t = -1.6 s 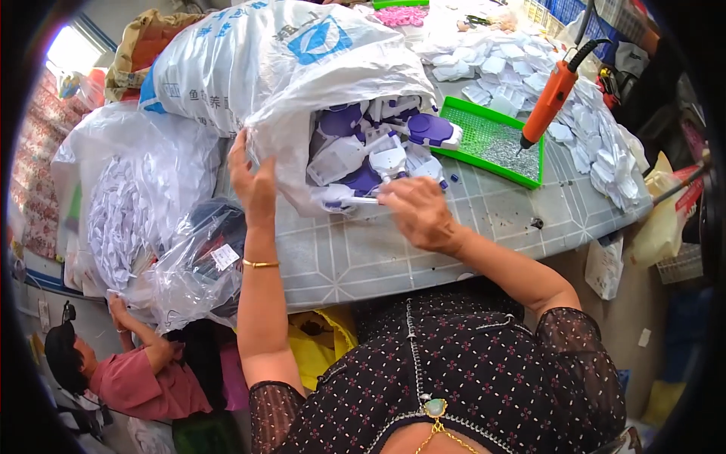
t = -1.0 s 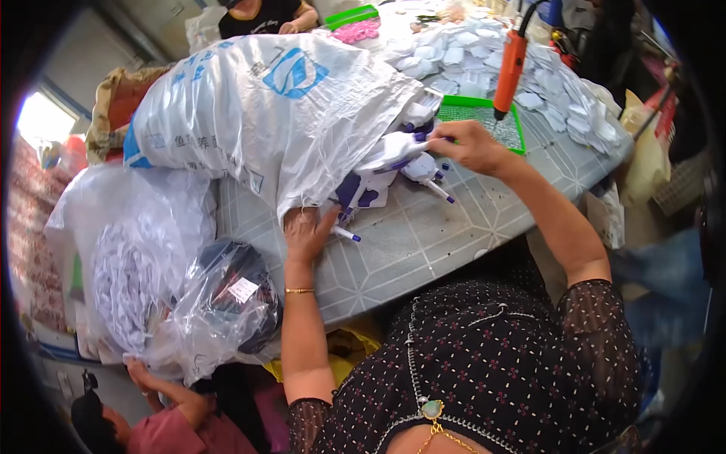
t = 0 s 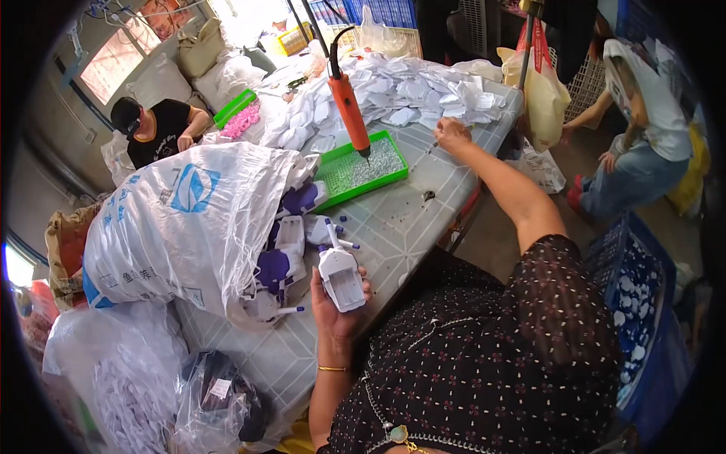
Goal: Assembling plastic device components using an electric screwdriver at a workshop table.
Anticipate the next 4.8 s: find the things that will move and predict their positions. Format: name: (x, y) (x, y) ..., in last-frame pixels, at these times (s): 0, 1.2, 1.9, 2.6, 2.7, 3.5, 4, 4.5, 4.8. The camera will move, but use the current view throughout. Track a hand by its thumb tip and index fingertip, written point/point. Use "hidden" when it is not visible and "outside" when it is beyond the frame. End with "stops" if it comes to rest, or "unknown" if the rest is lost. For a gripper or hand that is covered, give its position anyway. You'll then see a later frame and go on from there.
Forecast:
white and purple toy walkie-talkie: (341, 279) (333, 274) (338, 274) (344, 271) (346, 271) (348, 265) (342, 267) (344, 269) (337, 272)
left hand: (312, 270)/(349, 256) (308, 281)/(321, 256) (312, 286)/(324, 261) (316, 280)/(334, 253) (317, 280)/(335, 254) (321, 269)/(342, 247) (314, 278)/(333, 250) (317, 278)/(335, 252) (313, 285)/(329, 258)
right hand: (428, 134)/(436, 127) (371, 259)/(344, 250) (373, 288)/(346, 269) (379, 285)/(350, 268) (380, 283)/(351, 264) (383, 276)/(351, 260) (376, 282)/(357, 265) (374, 284)/(359, 273) (372, 286)/(354, 273)

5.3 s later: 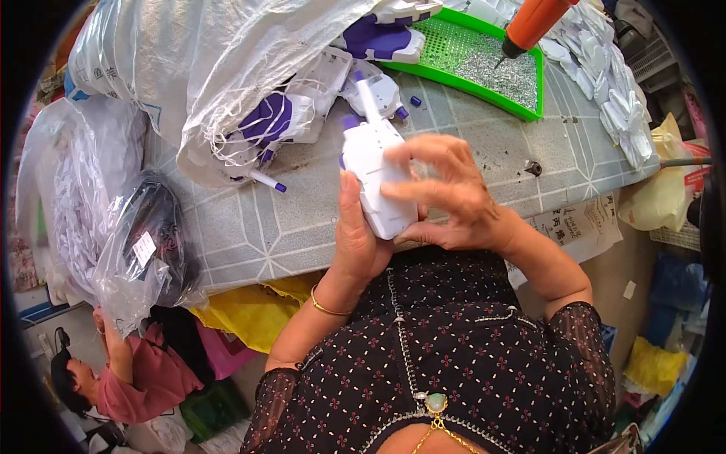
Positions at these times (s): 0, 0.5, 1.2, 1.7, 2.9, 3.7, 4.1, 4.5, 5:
white and purple toy walkie-talkie: (379, 178) (406, 201) (372, 212) (387, 198) (387, 202) (382, 185) (403, 209) stops
white plastic battery cover: (387, 202) (409, 216) (381, 225) (395, 211) (394, 213) (386, 192) (402, 212) (402, 212) (409, 206)
orange electric screwdriver: (537, 18) (537, 18) (537, 18) (531, 8) outside (572, 68) (612, 93) (642, 125) (631, 102)
green tray of screws: (479, 61) (479, 61) (479, 61) (479, 61) (479, 61) (479, 61) (479, 61) (483, 60) (500, 69)
left hand: (331, 171)/(387, 148) (415, 251)/(394, 170) (393, 246)/(363, 191) (401, 235)/(377, 177) (401, 243)/(377, 178) (416, 202)/(371, 156) (421, 148)/(409, 146) (494, 96)/(471, 80) (539, 119)/(533, 115)
right hand: (405, 229)/(389, 188) (421, 243)/(402, 183) (405, 160)/(399, 143) outside outside (595, 14)/(501, 19) (665, 64)/(607, 47) (670, 96)/(646, 84) (647, 66)/(634, 69)

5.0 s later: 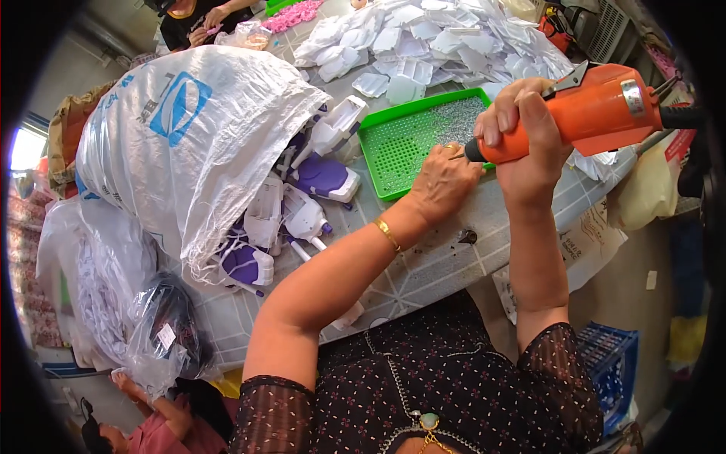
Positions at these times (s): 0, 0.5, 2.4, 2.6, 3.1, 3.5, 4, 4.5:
white and purple toy walkie-talkie: (349, 314) (336, 291) (332, 290) (332, 291) (334, 289) (329, 293) (315, 318) (292, 375)
white plastic battery cover: (338, 305) (343, 299) (334, 301) (334, 302) (336, 300) (332, 305) (312, 331) hidden
orange electric screwdriver: (569, 117) (430, 66) (288, 326) (285, 325) (260, 349) (429, 230) (496, 122) (452, 113)
left hand: (473, 181)/(466, 178) (365, 305)/(340, 267) (358, 317)/(320, 273) (359, 317)/(320, 273) (360, 315)/(323, 272) (364, 314)/(317, 275) (333, 340)/(304, 294) (291, 391)/(273, 384)
right hand: (528, 96)/(519, 106) (380, 74)/(395, 75) (305, 336)/(332, 295) (303, 335)/(332, 296) (300, 356)/(331, 317) (436, 179)/(424, 184) (466, 156)/(497, 108) (347, 222)/(324, 189)

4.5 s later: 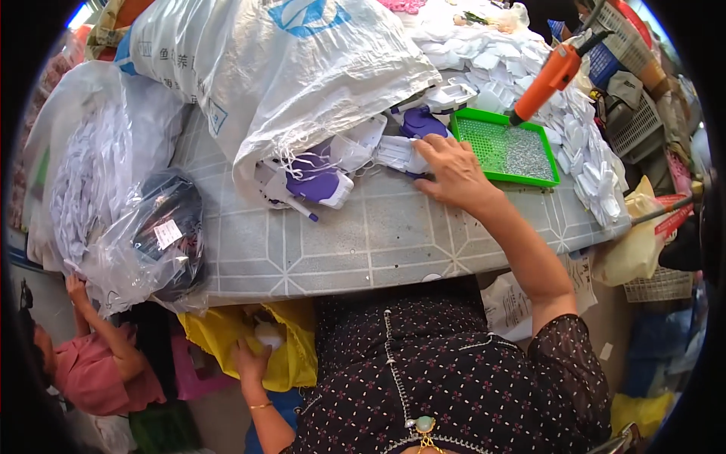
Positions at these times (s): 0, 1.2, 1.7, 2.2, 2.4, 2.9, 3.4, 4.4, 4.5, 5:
white and purple toy walkie-talkie: (402, 154) (368, 252) (355, 239) (353, 234) (356, 233) (396, 233) (393, 237) (394, 236) (394, 239) (406, 230)
white plastic battery cover: hidden hidden hidden hidden (577, 153) (470, 222) (403, 223) (398, 257) (397, 254) (408, 245)
left hand: (263, 352)/(244, 340) (359, 255)/(383, 217) (330, 215)/(368, 203) (329, 211)/(367, 200) (333, 210)/(372, 201) (363, 215)/(396, 204) (372, 221)/(388, 203) (368, 222)/(388, 208) (367, 222)/(389, 209) (382, 220)/(398, 211)
right hand: (421, 180)/(415, 143) (473, 206)/(470, 190) (565, 174)/(571, 167) (562, 165)/(570, 146) (579, 155)/(582, 143) (494, 223)/(494, 198) (403, 248)/(410, 204) (416, 282)/(408, 259) (416, 283)/(409, 260) (423, 274)/(412, 221)

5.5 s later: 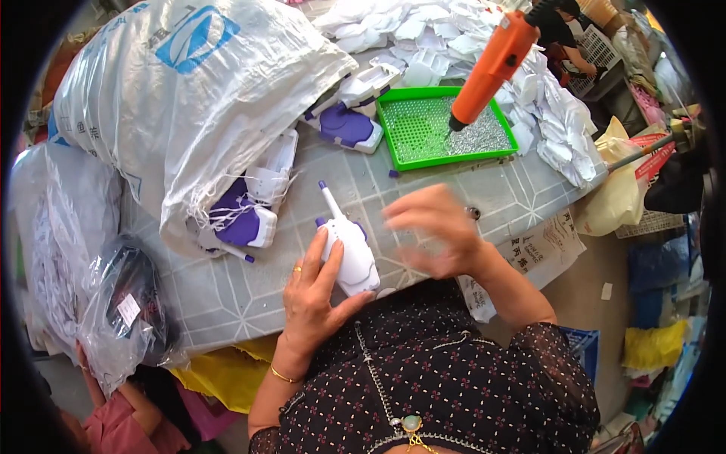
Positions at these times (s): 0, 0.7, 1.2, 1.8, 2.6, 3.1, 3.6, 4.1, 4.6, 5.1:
white and purple toy walkie-talkie: (351, 257) (354, 255) (353, 257) (351, 254) (353, 249) (353, 251) (355, 248) (364, 232) (251, 402) hidden
white and purple toy walkie-talkie: (349, 128) (349, 128) (349, 128) (349, 128) (349, 128) (349, 128) (349, 128) (349, 128) (341, 118) (323, 278)
white plastic battery cover: (356, 269) (360, 267) (359, 268) (358, 264) (360, 261) (361, 263) (362, 260) (373, 242) (257, 411) hidden
orange electric screwdriver: (493, 69) (448, 45) (455, 64) (458, 74) (388, 228) (364, 260) (346, 292) (503, 152) (475, 68) (475, 68)
left hand: (368, 293)/(342, 241) (368, 293)/(342, 241) (369, 296)/(341, 242) (369, 294)/(341, 240) (365, 288)/(342, 235) (367, 289)/(342, 236) (366, 291)/(344, 236) (381, 252)/(348, 206) (266, 406)/(234, 373) (288, 340)/(294, 287)
right hand: (415, 248)/(407, 207) (412, 43)/(416, 32) (407, 78)/(416, 76) (408, 87)/(418, 83) (401, 238)/(409, 206) (368, 269)/(389, 234) (353, 304)/(378, 269) (466, 164)/(493, 123) (349, 139)/(351, 109) (335, 256)/(328, 258)

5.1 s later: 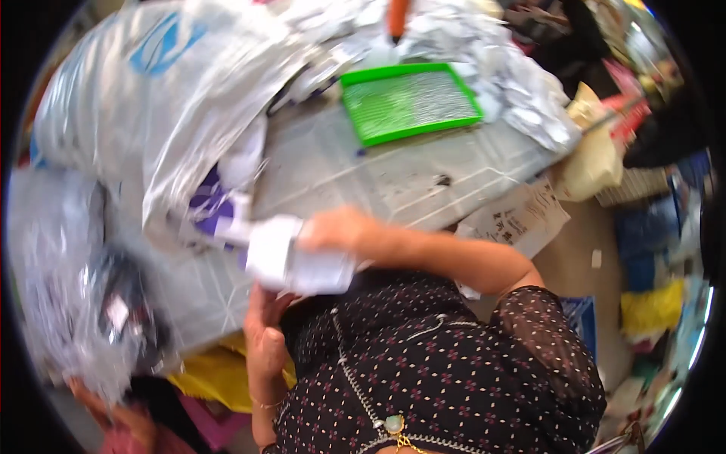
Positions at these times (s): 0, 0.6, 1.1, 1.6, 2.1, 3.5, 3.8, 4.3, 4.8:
white and purple toy walkie-talkie: (297, 257) (306, 246) (324, 239) (309, 247) (310, 244) (313, 246) (317, 244) (321, 245) (321, 229)
white plastic battery cover: hidden (482, 99) (379, 206) (316, 245) (321, 264) (325, 265) (326, 263) (331, 259) (331, 241)
left hand: (268, 319)/(272, 270) (277, 240)/(301, 208) (318, 251)/(297, 202) (266, 243)/(303, 208) (271, 240)/(307, 209) (279, 246)/(312, 210) (292, 246)/(309, 210) (311, 249)/(299, 218) (343, 269)/(328, 238)
right hand: (305, 232)/(302, 238) (483, 107)/(492, 96) (413, 216)/(403, 185) (349, 266)/(334, 244) (346, 290)/(335, 259) (348, 290)/(321, 243) (350, 289)/(322, 238) (347, 284)/(290, 214) (441, 120)/(481, 71)

